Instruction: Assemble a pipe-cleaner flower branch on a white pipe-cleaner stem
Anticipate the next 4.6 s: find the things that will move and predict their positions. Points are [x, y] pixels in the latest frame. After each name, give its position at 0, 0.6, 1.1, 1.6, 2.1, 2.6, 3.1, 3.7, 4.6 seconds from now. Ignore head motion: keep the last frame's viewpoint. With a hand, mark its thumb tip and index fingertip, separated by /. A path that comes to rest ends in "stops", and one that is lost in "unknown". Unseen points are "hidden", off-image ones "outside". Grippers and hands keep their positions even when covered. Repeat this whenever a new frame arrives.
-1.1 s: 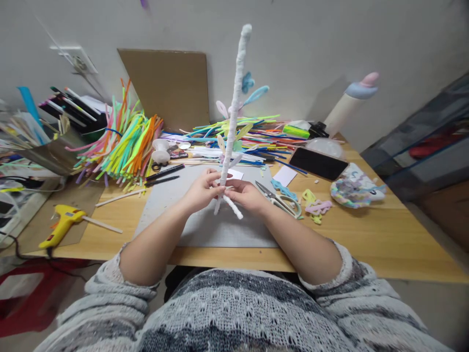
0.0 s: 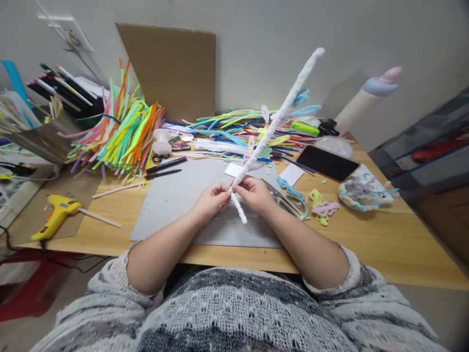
white pipe-cleaner stem with pastel flowers: [268, 135] [258, 130] [259, 135] [236, 138] [253, 138] [236, 136] [233, 140] [217, 143] [201, 137]
left hand: [234, 192]/[229, 196] [233, 196]/[225, 200] [231, 198]/[228, 203] [229, 202]/[225, 206] [229, 201]/[228, 207] [230, 201]/[228, 206] [227, 194]/[227, 191] [220, 192]/[219, 194] [220, 194]/[222, 190]
right hand: [232, 188]/[231, 186] [231, 194]/[228, 195] [229, 193]/[226, 195] [228, 197]/[226, 201] [229, 195]/[225, 197] [228, 196]/[228, 200] [225, 197]/[222, 198] [225, 205]/[222, 203] [224, 203]/[220, 199]

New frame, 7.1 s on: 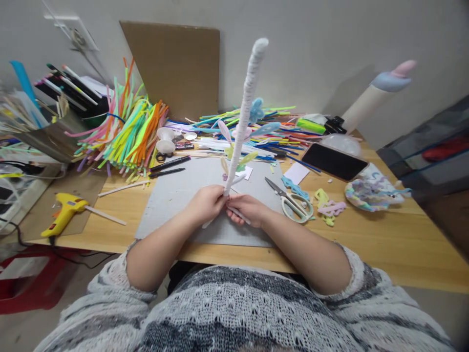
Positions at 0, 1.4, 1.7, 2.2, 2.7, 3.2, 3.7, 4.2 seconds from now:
white pipe-cleaner stem with pastel flowers: [240, 135] [212, 146] [216, 144] [217, 143] [208, 147] [208, 142] [217, 123] [252, 132]
left hand: [226, 198]/[224, 204] [218, 196]/[220, 197] [219, 196]/[221, 197] [218, 196]/[218, 199] [214, 196]/[213, 199] [215, 195]/[216, 197] [226, 194]/[225, 197] [232, 194]/[226, 201]
right hand: [225, 203]/[225, 207] [222, 233]/[219, 216] [229, 212]/[224, 204] [231, 210]/[224, 204] [207, 220]/[215, 202] [216, 210]/[216, 199] [224, 201]/[225, 202] [229, 205]/[223, 204]

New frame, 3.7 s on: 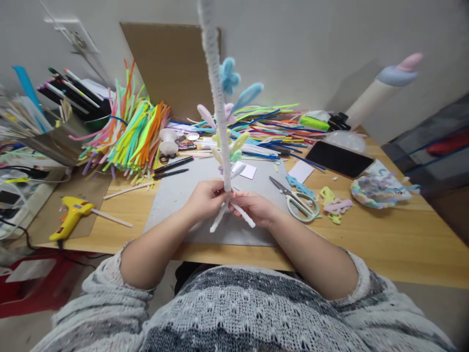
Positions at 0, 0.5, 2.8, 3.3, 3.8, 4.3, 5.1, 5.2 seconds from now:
white pipe-cleaner stem with pastel flowers: [221, 122] [257, 131] [258, 128] [253, 122] [249, 120] [248, 128] [295, 136] [304, 134]
right hand: [230, 201]/[231, 202] [235, 205]/[228, 204] [251, 182]/[241, 187] [244, 185]/[237, 182] [241, 186]/[236, 180] [234, 190]/[231, 188] [240, 188]/[235, 187] [241, 187]/[237, 186]

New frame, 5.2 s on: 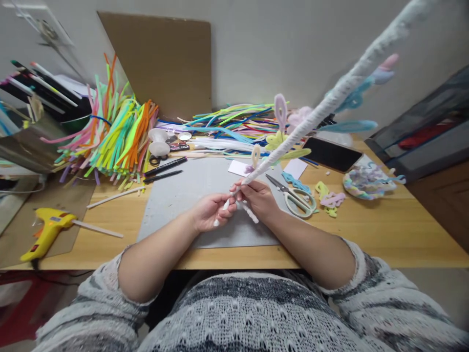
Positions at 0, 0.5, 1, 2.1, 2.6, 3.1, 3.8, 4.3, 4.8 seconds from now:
white pipe-cleaner stem with pastel flowers: [302, 130] [293, 126] [270, 128] [256, 128] [232, 138] [218, 139] [206, 140] [207, 141] [210, 142]
left hand: [231, 198]/[231, 202] [231, 200]/[234, 204] [233, 202]/[231, 208] [233, 200]/[233, 206] [232, 194]/[235, 189] [221, 187]/[222, 183] [221, 192]/[221, 189] [219, 192]/[219, 192] [220, 193]/[219, 193]
right hand: [241, 188]/[236, 186] [241, 188]/[235, 187] [237, 192]/[231, 194] [234, 190]/[229, 192] [227, 191]/[227, 194] [224, 210]/[220, 200] [212, 236]/[213, 202] stops

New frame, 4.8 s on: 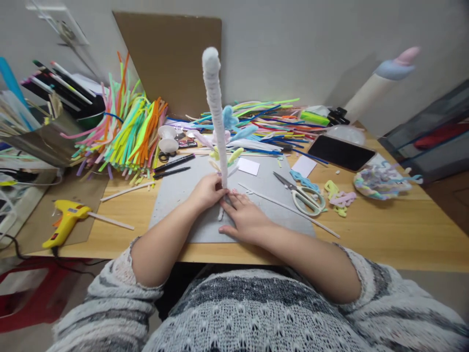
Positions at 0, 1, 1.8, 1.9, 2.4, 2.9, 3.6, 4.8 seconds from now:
white pipe-cleaner stem with pastel flowers: [219, 137] [219, 138] [217, 140] [219, 140] [249, 147] [229, 140] [210, 137] [224, 132]
right hand: [220, 230]/[220, 198] [223, 227]/[221, 200] [223, 227]/[224, 202] [223, 226]/[223, 202] [224, 226]/[222, 199] [223, 227]/[222, 198] [224, 227]/[222, 199] [241, 201]/[230, 193]

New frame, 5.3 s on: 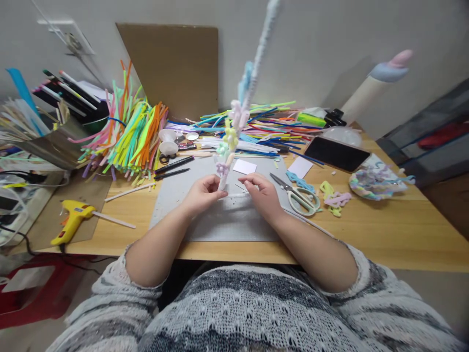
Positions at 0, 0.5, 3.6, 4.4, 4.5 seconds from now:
white pipe-cleaner stem with pastel flowers: [239, 119] [236, 139] [227, 150] [230, 157] [240, 155]
left hand: [229, 194]/[222, 191] [233, 199]/[231, 194] [248, 78]/[229, 105] [175, 25]/[203, 77] [192, 91]/[197, 109]
right hand: [247, 182]/[239, 182] [233, 191]/[229, 192] [227, 194]/[228, 198] [229, 194]/[227, 195] [231, 193]/[226, 195]

